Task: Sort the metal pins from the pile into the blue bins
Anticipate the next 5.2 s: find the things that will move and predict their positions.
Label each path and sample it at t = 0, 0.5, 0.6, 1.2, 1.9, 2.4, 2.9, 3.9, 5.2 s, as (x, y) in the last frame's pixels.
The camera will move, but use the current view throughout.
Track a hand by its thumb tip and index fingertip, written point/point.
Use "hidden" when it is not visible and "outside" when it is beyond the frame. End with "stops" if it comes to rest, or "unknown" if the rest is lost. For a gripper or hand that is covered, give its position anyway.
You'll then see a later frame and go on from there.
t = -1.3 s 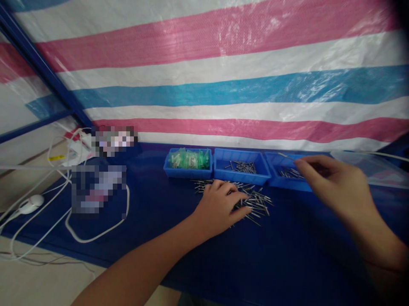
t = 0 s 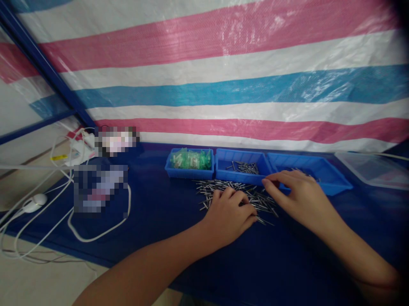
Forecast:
thin metal pin: hidden (249, 192) (247, 191) (246, 188) (248, 187) (252, 189) (316, 162) hidden hidden
left hand: (259, 220)/(254, 215) (249, 197)/(248, 197) (248, 196)/(248, 196) (244, 186)/(242, 185) (246, 188)/(248, 187) (250, 195)/(250, 191) (252, 220)/(249, 211) (241, 191)/(243, 192) (251, 194)/(248, 194)
right hand: (265, 183)/(265, 186) (254, 196)/(248, 191) (251, 198)/(246, 193) (250, 194)/(244, 193) (251, 194)/(249, 193) (259, 191)/(260, 196) (325, 165)/(329, 167) (248, 194)/(245, 195) (255, 194)/(251, 193)

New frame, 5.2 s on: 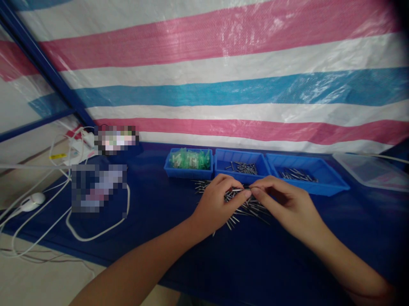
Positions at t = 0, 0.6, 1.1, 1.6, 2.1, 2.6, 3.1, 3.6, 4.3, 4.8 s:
thin metal pin: hidden hidden hidden hidden (239, 198) (241, 195) (243, 189) (303, 159) hidden hidden
left hand: (249, 195)/(246, 194) (229, 214)/(220, 209) (221, 243)/(206, 224) (218, 220)/(214, 224) (241, 205)/(235, 211) (247, 203)/(245, 204) (242, 191)/(238, 194) (242, 215)/(239, 203) (239, 209)/(234, 209) (248, 199)/(246, 203)
right hand: (253, 194)/(250, 193) (323, 165)/(328, 167) (279, 173)/(279, 168) (255, 189)/(253, 184) (243, 198)/(240, 195) (246, 197)/(244, 196) (248, 195)/(244, 193) (314, 164)/(317, 169) (294, 169)/(297, 171) (249, 196)/(246, 197)

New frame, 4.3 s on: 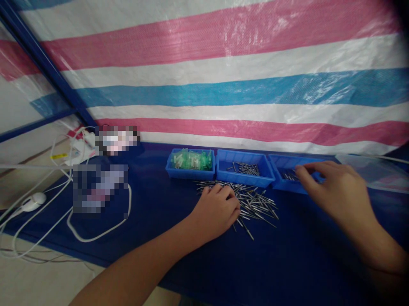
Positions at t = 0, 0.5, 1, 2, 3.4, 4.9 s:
thin metal pin: hidden hidden hidden hidden (240, 194) (284, 166)
left hand: (242, 210)/(237, 211) (251, 201)/(249, 205) (251, 199)/(254, 208) (248, 194)/(244, 193) (237, 193)/(237, 194) (243, 203)/(243, 194)
right hand: (298, 170)/(300, 173) (252, 197)/(249, 199) (255, 196)/(253, 195) (253, 195)/(248, 196) (247, 199)/(241, 197) (292, 171)/(290, 173)

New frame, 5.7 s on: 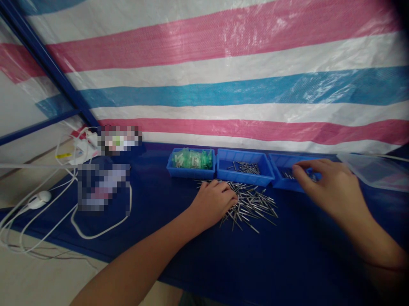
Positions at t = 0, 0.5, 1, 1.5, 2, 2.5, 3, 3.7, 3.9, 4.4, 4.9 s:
thin metal pin: hidden hidden (242, 189) (243, 190) (247, 187) (314, 162) hidden hidden hidden hidden hidden
left hand: (240, 203)/(236, 202) (242, 195)/(240, 195) (242, 193)/(241, 187) (243, 188)/(243, 187) (242, 190)/(242, 189) (233, 197)/(231, 194) (235, 198)/(229, 195) (235, 198)/(231, 196) (236, 196)/(233, 194) (245, 193)/(244, 192) (252, 201)/(247, 199)

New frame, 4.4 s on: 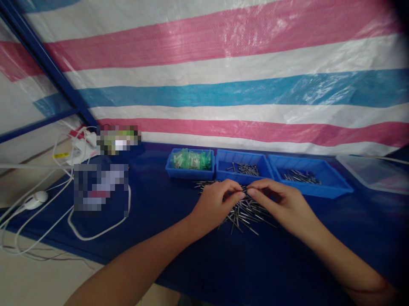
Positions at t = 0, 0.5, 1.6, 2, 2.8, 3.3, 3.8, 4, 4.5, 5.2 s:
thin metal pin: hidden hidden hidden hidden (245, 191) (247, 187) (298, 163) hidden hidden hidden
left hand: (244, 195)/(243, 193) (251, 202)/(246, 200) (240, 213)/(238, 211) (240, 207)/(243, 205) (245, 193)/(247, 192) (241, 189)/(243, 188) (243, 206)/(240, 202) (239, 208)/(239, 206) (237, 202)/(234, 203) (236, 186)/(239, 184)
right hand: (250, 193)/(248, 191) (250, 197)/(247, 197) (312, 170)/(319, 175) (284, 175)/(286, 180) (241, 200)/(240, 203) (252, 193)/(249, 190) (305, 167)/(305, 172) (320, 168)/(322, 175) (295, 170)/(293, 173) (250, 191)/(249, 192)

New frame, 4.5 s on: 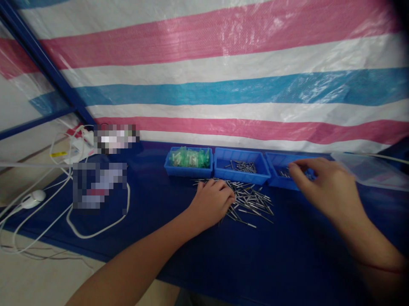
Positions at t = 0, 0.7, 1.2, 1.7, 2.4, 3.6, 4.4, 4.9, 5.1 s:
thin metal pin: hidden hidden hidden hidden hidden (242, 190) (280, 160) hidden hidden
left hand: (235, 199)/(232, 201) (233, 183)/(237, 181) (244, 193)/(243, 193) (244, 189)/(240, 188) (232, 198)/(230, 197) (246, 196)/(246, 198) (239, 198)/(237, 190) (237, 201)/(232, 200) (236, 198)/(231, 198)
right hand: (291, 167)/(289, 170) (248, 188)/(246, 189) (244, 191)/(243, 190) (247, 189)/(244, 190) (316, 163)/(321, 167) (246, 192)/(243, 191) (290, 169)/(291, 172) unknown

